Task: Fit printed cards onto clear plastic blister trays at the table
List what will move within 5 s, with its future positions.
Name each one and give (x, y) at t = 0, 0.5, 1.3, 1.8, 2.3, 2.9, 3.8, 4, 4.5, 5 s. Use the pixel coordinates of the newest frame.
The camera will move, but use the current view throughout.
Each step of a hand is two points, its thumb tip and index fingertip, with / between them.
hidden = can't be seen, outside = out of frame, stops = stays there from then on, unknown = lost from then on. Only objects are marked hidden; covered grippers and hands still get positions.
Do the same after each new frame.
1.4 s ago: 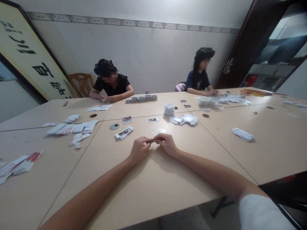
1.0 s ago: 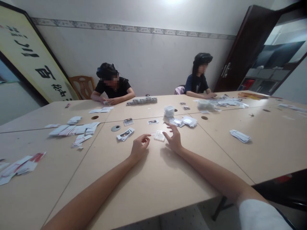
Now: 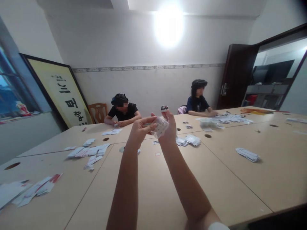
small black printed card: (165, 109) (165, 109) (175, 111) (179, 111) (163, 109) (171, 114) (179, 111) (179, 110) (175, 110) (174, 110)
clear plastic blister tray: (161, 127) (161, 132) (162, 127) (161, 127) (162, 131) (169, 135) (171, 133) (168, 133) (150, 127) (148, 125)
left hand: (159, 125)/(157, 118) (155, 127)/(156, 121) (160, 128)/(158, 140) (158, 127)/(159, 136) (148, 122)/(151, 126) (179, 141)/(173, 133) (174, 133)/(170, 128) (171, 133)/(164, 123) (148, 126)/(147, 118) (147, 123)/(146, 117)
right hand: (168, 110)/(165, 111) (168, 114)/(167, 114) (165, 114)/(173, 111) (165, 115)/(178, 112) (169, 117)/(168, 115) (177, 117)/(173, 117) (179, 116)/(180, 114) (178, 115)/(180, 112) (177, 112)/(177, 109) (179, 114)/(176, 109)

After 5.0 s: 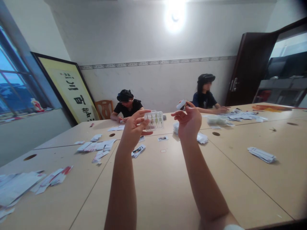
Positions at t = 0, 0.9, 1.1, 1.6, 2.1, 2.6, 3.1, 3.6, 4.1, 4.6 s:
small black printed card: (181, 105) (175, 107) (177, 109) (164, 117) (164, 120) (167, 123) stops
clear plastic blister tray: (154, 120) (153, 120) (154, 119) (155, 122) (159, 125) (161, 128) stops
left hand: (153, 119)/(151, 112) (152, 119)/(151, 112) (153, 119)/(152, 112) (159, 118)/(156, 111) (158, 117)/(160, 112) (162, 121)/(161, 115) stops
right hand: (187, 109)/(184, 104) (180, 110)/(177, 105) (178, 111)/(178, 107) (158, 115)/(164, 116) (159, 117)/(162, 119) (162, 121)/(164, 121) (162, 121)/(165, 123) stops

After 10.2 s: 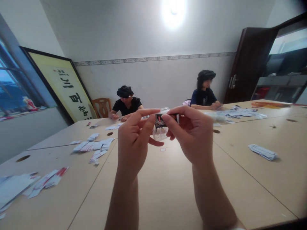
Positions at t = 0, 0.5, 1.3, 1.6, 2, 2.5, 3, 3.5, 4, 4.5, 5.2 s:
right hand: (163, 118)/(166, 121) (167, 116)/(167, 122) (169, 118)/(180, 117) (172, 116)/(181, 118) (164, 120)/(172, 115) (162, 118)/(163, 121) (162, 118)/(163, 120) (166, 117)/(170, 118) (165, 119)/(167, 120) stops

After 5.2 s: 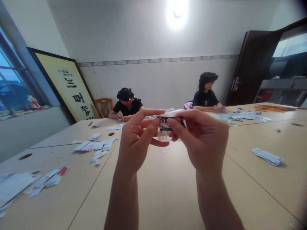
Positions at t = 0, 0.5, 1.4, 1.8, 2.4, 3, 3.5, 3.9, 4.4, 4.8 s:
small black printed card: (171, 123) (171, 123) (170, 123) (171, 123) (172, 121) (171, 120) (170, 118) (168, 117) stops
left hand: (166, 117)/(166, 115) (165, 117)/(164, 115) (164, 115)/(164, 114) (166, 117)/(167, 115) (166, 117)/(168, 115) (166, 117)/(166, 113) (167, 116)/(165, 113) (165, 115)/(164, 113) (161, 112)/(159, 110) (161, 114)/(158, 112)
right hand: (169, 122)/(171, 121) (169, 122)/(171, 123) (167, 122)/(170, 123) (170, 121)/(172, 122) (171, 119)/(173, 122) (169, 118)/(171, 121) (167, 116)/(170, 119) (166, 115)/(169, 116) (170, 111)/(176, 120) (174, 111)/(177, 118)

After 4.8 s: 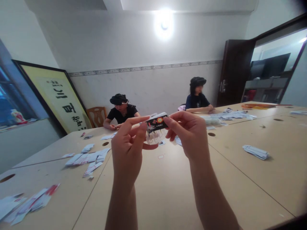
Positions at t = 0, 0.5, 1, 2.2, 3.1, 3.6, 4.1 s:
left hand: (151, 122)/(149, 120) (153, 124)/(151, 120) (154, 125)/(153, 121) (146, 125)/(150, 123) (151, 132)/(149, 115) (147, 132)/(143, 112) (147, 133)/(147, 117)
right hand: (163, 118)/(167, 124) (166, 118)/(171, 126) (164, 118)/(172, 128) (169, 117)/(169, 122) (162, 127)/(160, 117) (157, 129)/(159, 119) (159, 123)/(162, 122)

